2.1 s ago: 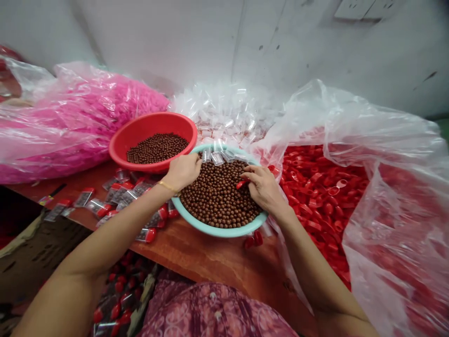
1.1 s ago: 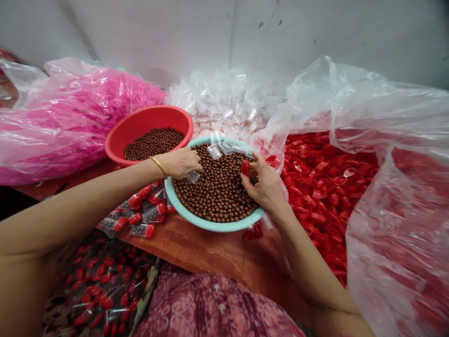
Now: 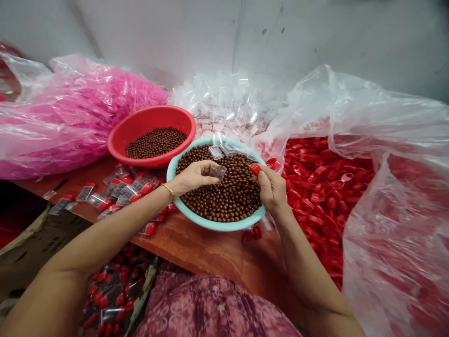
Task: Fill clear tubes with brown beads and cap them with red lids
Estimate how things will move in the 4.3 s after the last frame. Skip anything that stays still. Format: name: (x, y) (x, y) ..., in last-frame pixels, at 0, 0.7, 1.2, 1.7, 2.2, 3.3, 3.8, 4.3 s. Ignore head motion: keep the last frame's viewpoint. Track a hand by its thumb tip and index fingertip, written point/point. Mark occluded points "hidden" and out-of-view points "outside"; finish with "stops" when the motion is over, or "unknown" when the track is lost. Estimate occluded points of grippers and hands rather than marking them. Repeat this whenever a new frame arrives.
clear plastic tube: (218, 172) (209, 184) (209, 191) (205, 197) hidden hidden hidden hidden
red lid: (256, 169) (217, 177) (218, 188) (213, 199) hidden hidden hidden hidden
clear plastic tube: (216, 152) (216, 152) (216, 152) (216, 152) (216, 152) (213, 154) (213, 161) (214, 170)
red lid: hidden hidden hidden hidden hidden (285, 157) (251, 159) (249, 157)
left hand: (219, 182)/(221, 172) (216, 192)/(216, 189) (220, 204)/(213, 197) (211, 205)/(212, 197) (139, 190)/(133, 189) (212, 159)/(210, 155) (206, 175)/(209, 180) (219, 179)/(218, 169)
right hand: (257, 174)/(247, 168) (220, 184)/(211, 169) (219, 178)/(211, 179) (196, 171)/(189, 160) (301, 170)/(299, 165) (279, 159)/(279, 164) (245, 159)/(241, 164) (251, 157)/(243, 159)

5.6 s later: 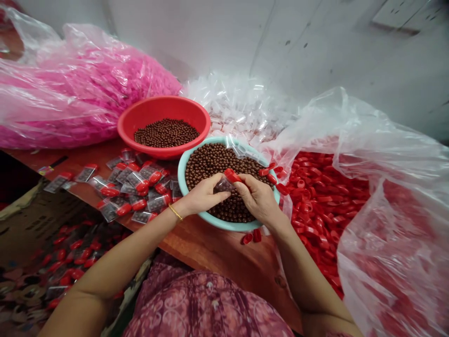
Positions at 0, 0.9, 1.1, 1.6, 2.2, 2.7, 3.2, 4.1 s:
clear plastic tube: (224, 184) (221, 191) (219, 191) (222, 195) (180, 192) hidden hidden hidden
red lid: (232, 176) (228, 187) (226, 188) (230, 192) (186, 186) hidden hidden hidden
clear plastic tube: hidden hidden hidden hidden hidden hidden (233, 139) (223, 173)
left hand: (230, 194)/(234, 184) (222, 198)/(222, 196) (223, 197)/(220, 196) (224, 203)/(222, 197) (190, 188)/(182, 193) (213, 160)/(208, 162) (226, 141)/(230, 146) (221, 178)/(225, 178)
right hand: (235, 183)/(229, 180) (231, 195)/(222, 179) (228, 198)/(221, 180) (232, 158)/(212, 161) (262, 163)/(257, 158) (268, 183)/(271, 180) (271, 185)/(268, 180) (268, 186)/(268, 181)

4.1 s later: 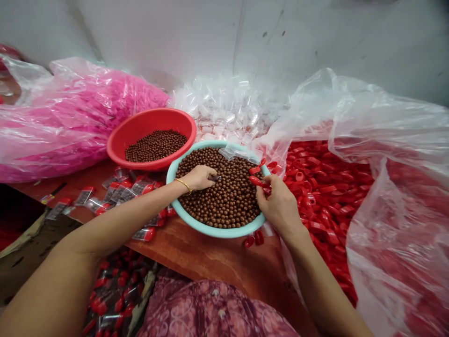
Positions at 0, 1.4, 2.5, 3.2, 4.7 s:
clear plastic tube: (214, 178) (204, 184) (210, 195) (208, 198) (212, 196)
red lid: (266, 189) (211, 174) (216, 187) (214, 192) (219, 192)
left hand: (213, 183)/(217, 183) (211, 191)/(210, 187) (212, 201)/(208, 197) (211, 204)/(208, 201) (209, 204)/(208, 199)
right hand: (259, 186)/(259, 180) (213, 182)/(204, 171) (216, 194)/(205, 185) (214, 200)/(202, 191) (212, 157)/(202, 172)

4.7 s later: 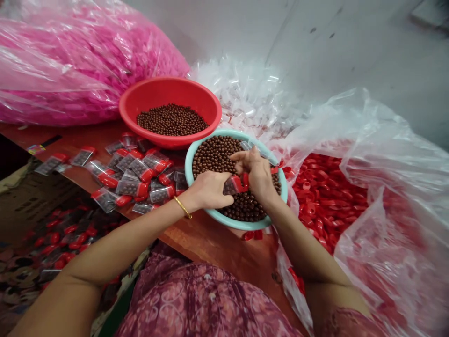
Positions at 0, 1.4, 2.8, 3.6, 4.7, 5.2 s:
clear plastic tube: hidden (248, 146) (241, 167) (233, 182) (229, 184) (230, 196)
red lid: (246, 180) (273, 172) (279, 176) (245, 177) (237, 181) (238, 196)
left hand: (227, 194)/(225, 187) (242, 148)/(246, 149) (237, 172)/(241, 169) (240, 190)/(239, 187) (231, 195)/(226, 194) (230, 203)/(226, 198)
right hand: (253, 146)/(228, 160) (274, 174)/(269, 171) (276, 177)/(274, 175) (250, 184)/(239, 168) (254, 161)/(234, 173) (241, 167)/(217, 148)

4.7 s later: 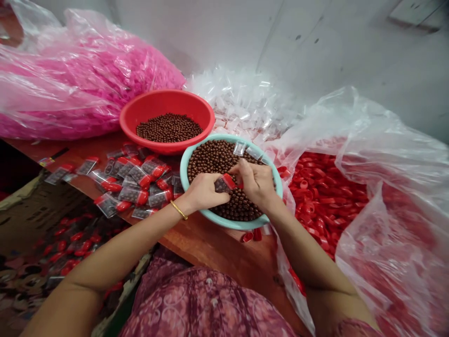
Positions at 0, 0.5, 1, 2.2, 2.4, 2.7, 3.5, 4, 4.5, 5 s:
clear plastic tube: (222, 185) (222, 197) hidden hidden hidden hidden hidden hidden hidden hidden
red lid: (229, 182) (230, 197) hidden hidden hidden hidden hidden hidden hidden hidden
clear plastic tube: (239, 149) (239, 149) (239, 149) (234, 171) (237, 165) (228, 168) (225, 173) (222, 174) (220, 166) (219, 179)
red lid: hidden hidden hidden (282, 164) (276, 168) (258, 167) (246, 168) (240, 164) (242, 160) (228, 173)
right hand: (240, 162)/(226, 174) (227, 167)/(208, 152) (286, 172)/(285, 160) (286, 172)/(279, 174) (274, 176)/(271, 175) (259, 174)/(254, 169) (239, 173)/(237, 170) (234, 175)/(230, 170) (241, 167)/(231, 162) (232, 182)/(224, 168)

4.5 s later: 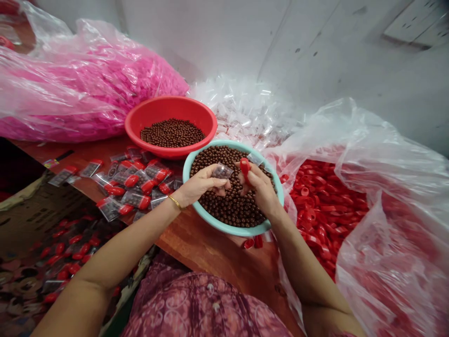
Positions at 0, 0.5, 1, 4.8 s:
clear plastic tube: (222, 172) (222, 184) (223, 190) hidden
red lid: (245, 167) (230, 179) (232, 188) hidden
left hand: (232, 184)/(228, 179) (231, 193)/(227, 190) (233, 201)/(222, 198) (258, 117)/(254, 120)
right hand: (243, 174)/(234, 168) (234, 188)/(226, 174) (236, 173)/(223, 175) (256, 122)/(248, 121)

